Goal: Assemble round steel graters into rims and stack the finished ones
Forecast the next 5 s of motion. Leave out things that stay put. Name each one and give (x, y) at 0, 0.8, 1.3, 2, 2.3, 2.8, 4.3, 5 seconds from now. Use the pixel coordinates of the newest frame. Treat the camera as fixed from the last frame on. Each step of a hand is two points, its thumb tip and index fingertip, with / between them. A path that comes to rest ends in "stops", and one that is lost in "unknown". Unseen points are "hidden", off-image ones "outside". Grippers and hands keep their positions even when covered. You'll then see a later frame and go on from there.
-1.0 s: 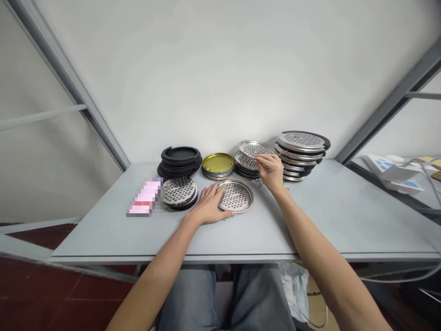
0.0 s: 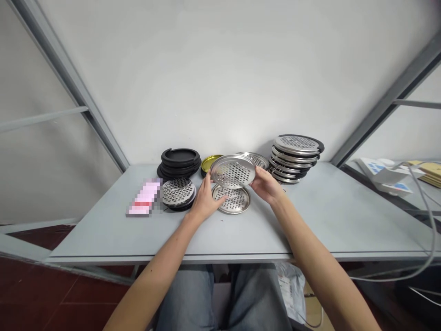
perforated round steel grater lid: (233, 172) (231, 178) (235, 187) (232, 193) stops
left hand: (227, 196)/(209, 169) (227, 200)/(210, 170) (233, 208)/(221, 177) (231, 213)/(221, 184) (231, 211)/(223, 187) (231, 214)/(223, 188) (231, 217)/(223, 186) (230, 218)/(222, 189)
right hand: (255, 168)/(251, 169) (250, 170)/(248, 167) (251, 180)/(247, 181) (244, 187)/(242, 188) stops

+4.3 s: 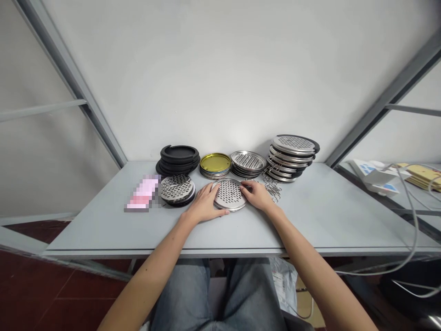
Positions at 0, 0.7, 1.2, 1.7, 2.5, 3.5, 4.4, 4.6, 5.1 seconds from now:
perforated round steel grater lid: (229, 193) (229, 193) (230, 193) (231, 190) (229, 184) (231, 178) (230, 177) (230, 178) (230, 186)
left hand: (229, 213)/(222, 183) (228, 214)/(220, 186) (229, 213)/(221, 186) (230, 207)/(219, 184) (227, 197)/(221, 183) (219, 189)/(218, 179) (218, 187)/(217, 179) (219, 188)/(217, 177) (223, 194)/(226, 184)
right hand: (241, 187)/(239, 186) (241, 187)/(238, 187) (241, 187)/(239, 185) (242, 182)/(238, 184) (240, 191)/(237, 182) (244, 186)/(247, 176) (240, 188)/(243, 174) (242, 187)/(244, 178) (242, 190)/(240, 181)

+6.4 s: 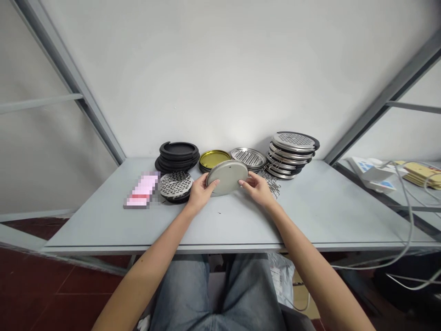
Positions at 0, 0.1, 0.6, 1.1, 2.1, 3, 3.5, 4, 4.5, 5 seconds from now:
perforated round steel grater lid: (227, 173) (227, 173) (232, 187) (231, 189) stops
left hand: (219, 180)/(217, 175) (220, 182)/(219, 176) (221, 195)/(229, 188) (227, 205)/(233, 192) (225, 206)/(233, 193) (226, 198)/(225, 186) (225, 198)/(225, 186) (229, 193)/(225, 177) (227, 191)/(223, 180) (225, 193)/(223, 180)
right hand: (240, 182)/(239, 175) (239, 183)/(239, 177) (253, 177)/(247, 174) (242, 182)/(238, 181) (241, 184)/(237, 180) (240, 184)/(234, 179) (235, 189)/(232, 178) (236, 186)/(234, 174) (233, 189)/(229, 178) (235, 187)/(231, 179)

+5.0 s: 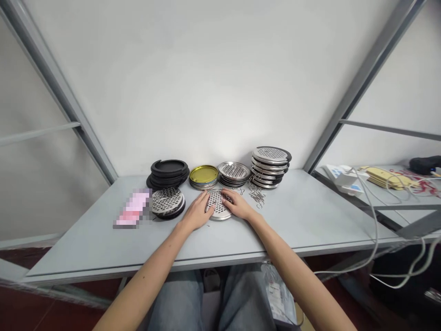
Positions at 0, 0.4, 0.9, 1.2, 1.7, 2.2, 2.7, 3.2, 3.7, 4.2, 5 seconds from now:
perforated round steel grater lid: (218, 204) (219, 204) (220, 203) (220, 203) (220, 203) (220, 203) (220, 203) (220, 202) (221, 202) (226, 202) (230, 202)
left hand: (214, 206)/(212, 194) (214, 206)/(212, 194) (214, 203)/(214, 193) (207, 197)/(213, 195) (214, 205)/(213, 197) (219, 216)/(213, 197) (219, 221)/(214, 197) (220, 220)/(214, 197) (219, 221)/(214, 197) (219, 221)/(216, 197) (218, 210)/(217, 212)
right hand: (223, 200)/(220, 192) (223, 199)/(221, 190) (225, 197)/(222, 192) (227, 196)/(223, 193) (227, 197)/(224, 192) (228, 196)/(225, 192) (228, 196)/(225, 192) (228, 195)/(226, 191) (228, 196)/(226, 191) (235, 193)/(230, 190) (232, 196)/(229, 194)

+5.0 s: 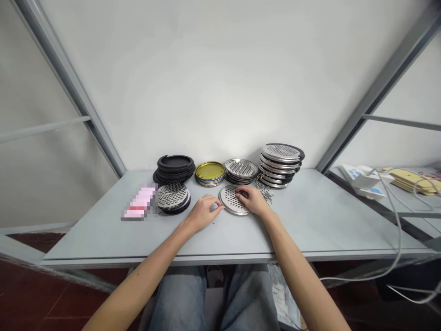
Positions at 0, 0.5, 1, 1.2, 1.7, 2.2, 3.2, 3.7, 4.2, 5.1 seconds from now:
perforated round steel grater lid: (236, 200) (236, 199) (236, 199) (236, 199) (236, 199) (242, 200) (247, 200) (247, 200) (251, 194) (255, 190)
black round plastic rim holder: (176, 163) (177, 163) (176, 162) (175, 162) (168, 167) (214, 197) (213, 209) (212, 206) (213, 204) (218, 199)
left hand: (224, 207)/(222, 209) (182, 167)/(180, 158) (175, 169)/(176, 166) (173, 171)/(173, 167) (162, 178)/(162, 173) (211, 214)/(213, 208) (211, 220)/(205, 221) (211, 217)/(206, 218) (211, 216)/(208, 218) (225, 209)/(223, 210)
right hand: (238, 194)/(235, 191) (238, 193)/(235, 192) (238, 193)/(235, 192) (238, 193)/(235, 192) (238, 193)/(235, 192) (242, 194)/(240, 194) (248, 195)/(250, 186) (246, 195)/(251, 184) (255, 187)/(265, 173) (262, 182)/(264, 175)

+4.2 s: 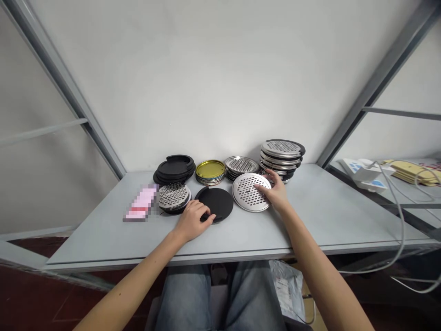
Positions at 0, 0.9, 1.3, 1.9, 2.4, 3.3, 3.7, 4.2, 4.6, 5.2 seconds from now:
perforated round steel grater lid: (252, 191) (256, 188) (259, 184) (227, 180) (226, 183) (226, 185) (228, 185) (225, 185) (224, 180) (225, 178)
round steel tray with perforated insert: hidden (254, 193) (255, 190) (224, 187) (224, 188) hidden hidden hidden hidden hidden
left hand: (213, 215)/(209, 217) (226, 207)/(224, 208) (226, 202)/(226, 188) (228, 204)/(208, 172) (227, 205)/(209, 174) (225, 204)/(210, 174) (227, 206)/(213, 175) (214, 187)/(208, 176) (211, 184)/(206, 176) (215, 188)/(214, 186)
right hand: (256, 184)/(265, 170) (263, 179)/(264, 172) (267, 177)/(266, 171) (233, 173)/(233, 166) (232, 175)/(234, 167) (234, 173)/(234, 168) (236, 172)/(236, 169) (236, 172)/(236, 168) (237, 171)/(234, 169) (240, 171)/(237, 167)

